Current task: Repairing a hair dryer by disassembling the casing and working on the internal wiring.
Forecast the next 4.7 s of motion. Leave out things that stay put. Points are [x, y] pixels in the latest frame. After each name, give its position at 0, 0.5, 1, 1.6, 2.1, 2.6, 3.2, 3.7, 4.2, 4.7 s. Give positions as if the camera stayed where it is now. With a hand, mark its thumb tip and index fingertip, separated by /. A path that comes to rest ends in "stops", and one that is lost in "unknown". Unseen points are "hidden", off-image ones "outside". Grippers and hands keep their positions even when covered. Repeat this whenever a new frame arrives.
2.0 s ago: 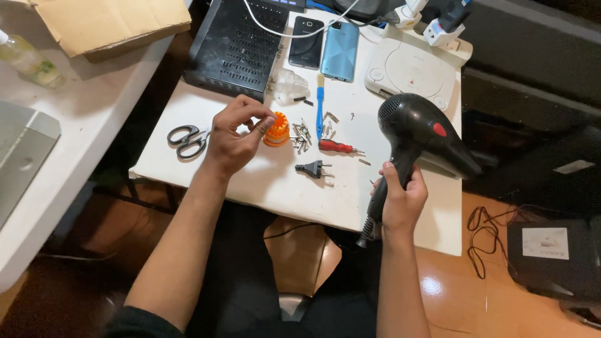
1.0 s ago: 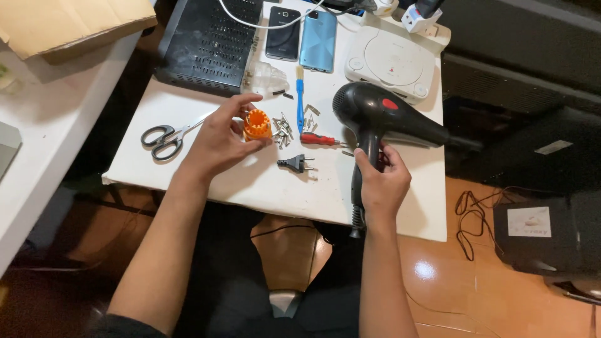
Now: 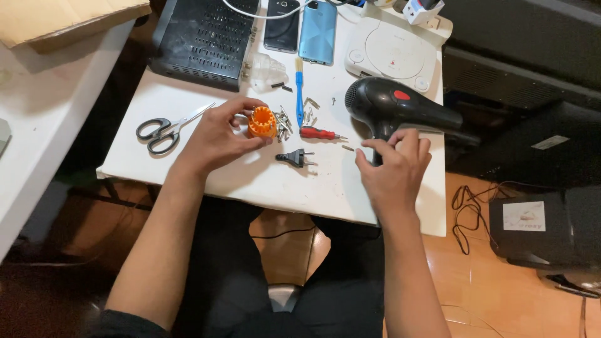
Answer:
small metal screwdriver bit: [348, 147] [319, 139] [262, 127] [261, 124] [259, 121] [257, 122] hidden hidden hidden hidden
left hand: [268, 142]/[266, 107] [270, 147]/[272, 112] [262, 146]/[271, 110] [263, 146]/[272, 111] [263, 146]/[273, 107] [269, 144]/[273, 108] [261, 141]/[269, 103] [260, 143]/[267, 107] stops
right hand: [360, 152]/[367, 149] [321, 144]/[320, 142] [264, 132]/[264, 128] [266, 129]/[257, 123] [266, 126]/[260, 120] [258, 128]/[258, 121] [326, 125]/[321, 114] [310, 112]/[310, 106] [312, 120]/[313, 116] [312, 122]/[309, 121]

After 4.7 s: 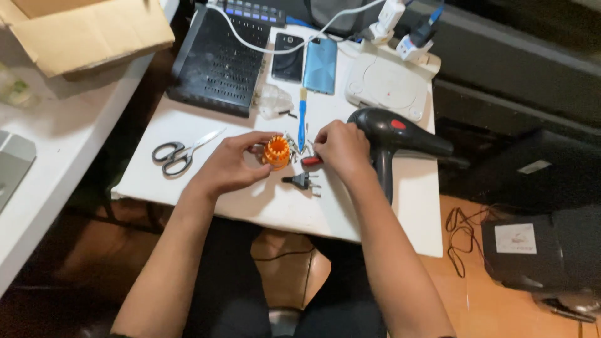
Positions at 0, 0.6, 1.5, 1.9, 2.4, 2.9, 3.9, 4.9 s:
bunch of metal screwdriver bits: [313, 145] [313, 143] [292, 146] [296, 148] [299, 153] [292, 150] [289, 150] [290, 145]
left hand: [270, 169]/[279, 134] [271, 168]/[281, 131] [279, 150]/[286, 153] [260, 142]/[272, 128] [260, 150]/[279, 139] [256, 153]/[277, 139] [255, 151]/[277, 139] [261, 149]/[267, 142]
right hand: [318, 147]/[315, 146] [322, 143]/[320, 144] [285, 153]/[288, 145] [294, 156]/[298, 146] [297, 159]/[300, 145] [291, 157]/[291, 144] [291, 156]/[286, 145] [290, 148]/[292, 137]

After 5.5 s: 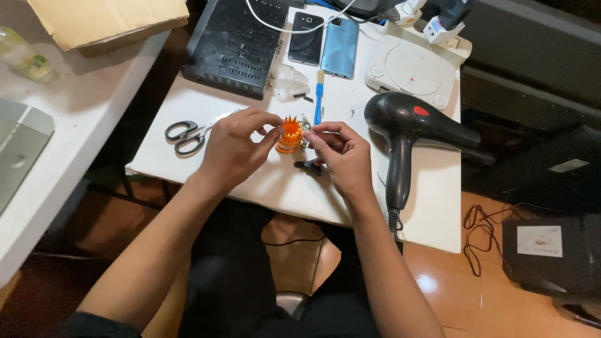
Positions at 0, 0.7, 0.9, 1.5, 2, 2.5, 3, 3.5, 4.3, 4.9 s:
black hair dryer: [406, 123] [406, 123] [406, 123] [406, 123] [406, 123] [406, 123] [406, 123] [412, 126] [403, 110] [409, 117]
orange screwdriver bit holder: [289, 135] [289, 135] [289, 135] [289, 135] [291, 130] [293, 127] [288, 124] [279, 116] stops
bunch of metal screwdriver bits: [307, 131] [301, 137] [300, 139] [282, 130] [284, 121] hidden hidden hidden hidden hidden
left hand: [278, 127]/[282, 124] [278, 127]/[282, 117] [292, 152]/[296, 131] [282, 129]/[279, 122] [279, 122]/[286, 119] [284, 134]/[287, 115] [293, 140]/[277, 97] [326, 161]/[331, 142] [384, 138]/[386, 142] [385, 154]/[382, 151]
right hand: [310, 137]/[313, 129] [300, 140]/[303, 133] [298, 142]/[303, 137] [303, 142]/[308, 134] [291, 141]/[291, 129] [292, 145]/[291, 130] [335, 155]/[335, 145] [389, 157]/[424, 148] [376, 162]/[413, 141] [380, 172]/[417, 147]

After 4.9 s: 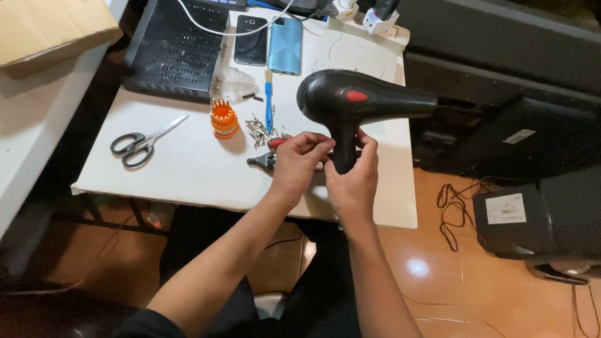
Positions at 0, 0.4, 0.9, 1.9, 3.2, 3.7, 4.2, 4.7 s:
black hair dryer: [347, 105] [359, 106] [362, 106] [350, 96] [372, 91] [368, 91] [359, 96] [358, 107]
black hair dryer power cord: [284, 241] [284, 241] [284, 241] [284, 241] [284, 241] [284, 241] [317, 231] [318, 225]
left hand: [332, 143]/[330, 141] [341, 143]/[340, 138] [343, 142]/[344, 137] [352, 143]/[346, 143] [367, 154]/[369, 136] [361, 152]/[363, 137] [360, 132]/[354, 134] [325, 168]/[328, 154]
right hand: [328, 161]/[359, 133] [333, 159]/[363, 138] [335, 159]/[367, 138] [345, 171]/[364, 125] [373, 164]/[364, 140] [372, 160]/[365, 131] [328, 214]/[338, 195] [332, 210]/[345, 181]

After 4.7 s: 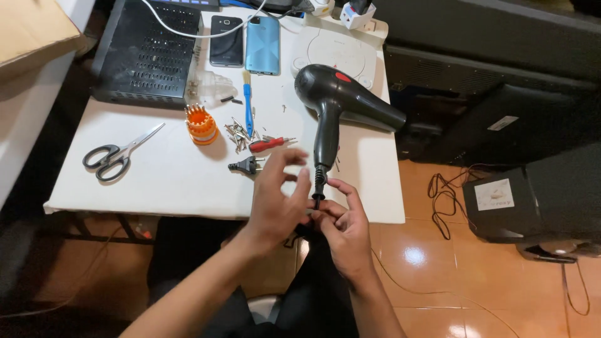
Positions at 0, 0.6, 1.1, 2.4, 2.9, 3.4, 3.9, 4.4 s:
black hair dryer power cord: [308, 225] [304, 243] [320, 226] [330, 166] [279, 136] [333, 190] [236, 122] [321, 182]
left hand: [304, 170]/[306, 156] [285, 234]/[287, 224] [320, 183]/[335, 173] [317, 107]/[319, 133] [230, 87]/[245, 91] [337, 159]/[335, 170] [195, 60]/[218, 68] [366, 167]/[356, 169]
right hand: [315, 212]/[327, 181] [319, 210]/[315, 201] [316, 213]/[324, 202] [353, 157]/[357, 156] [359, 198]/[364, 193] [342, 184]/[348, 159] [391, 213]/[385, 204] [322, 218]/[319, 214]

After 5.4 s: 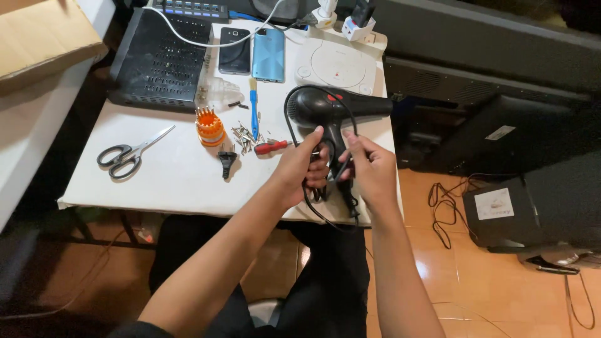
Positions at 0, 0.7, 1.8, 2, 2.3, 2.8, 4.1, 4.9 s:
black hair dryer: [327, 109] [327, 109] [331, 103] [350, 88] [364, 51] [356, 41] [348, 58] [348, 58]
black hair dryer power cord: [322, 160] [334, 161] [327, 160] [337, 156] [349, 113] [346, 104] [327, 133] [321, 130]
left hand: [322, 127]/[323, 154] [308, 99]/[319, 147] [313, 138]/[313, 122] [315, 142]/[306, 123] [317, 143]/[311, 118] [330, 177]/[340, 169] [272, 157]/[280, 160] [267, 166]/[271, 162]
right hand: [350, 137]/[344, 133] [336, 152]/[337, 147] [325, 154]/[343, 140] [338, 140]/[362, 125] [352, 101]/[376, 89] [348, 88]/[363, 79] [314, 156]/[339, 160] [288, 179]/[287, 173]

